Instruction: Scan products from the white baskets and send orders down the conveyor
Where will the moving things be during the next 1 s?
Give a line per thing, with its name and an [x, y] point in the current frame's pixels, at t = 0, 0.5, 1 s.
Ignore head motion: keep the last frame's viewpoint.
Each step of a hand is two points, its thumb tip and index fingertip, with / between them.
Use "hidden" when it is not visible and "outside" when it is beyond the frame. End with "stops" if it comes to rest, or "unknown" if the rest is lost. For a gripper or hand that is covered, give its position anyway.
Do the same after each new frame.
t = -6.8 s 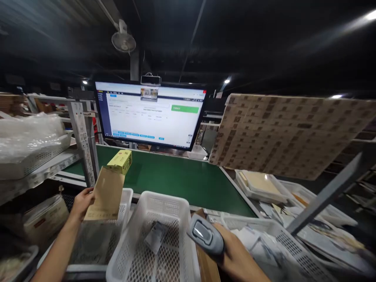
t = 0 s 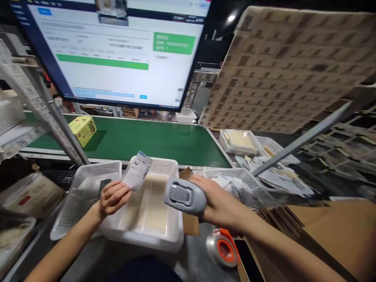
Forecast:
gray handheld barcode scanner: [185, 196] [192, 191] [190, 193]
white printed label packet: [137, 171] [161, 205] [161, 205]
left hand: [126, 193]/[131, 196] [128, 190]/[132, 185] unknown
right hand: [193, 205]/[192, 201] [200, 200]/[194, 195] [201, 203]/[189, 198]

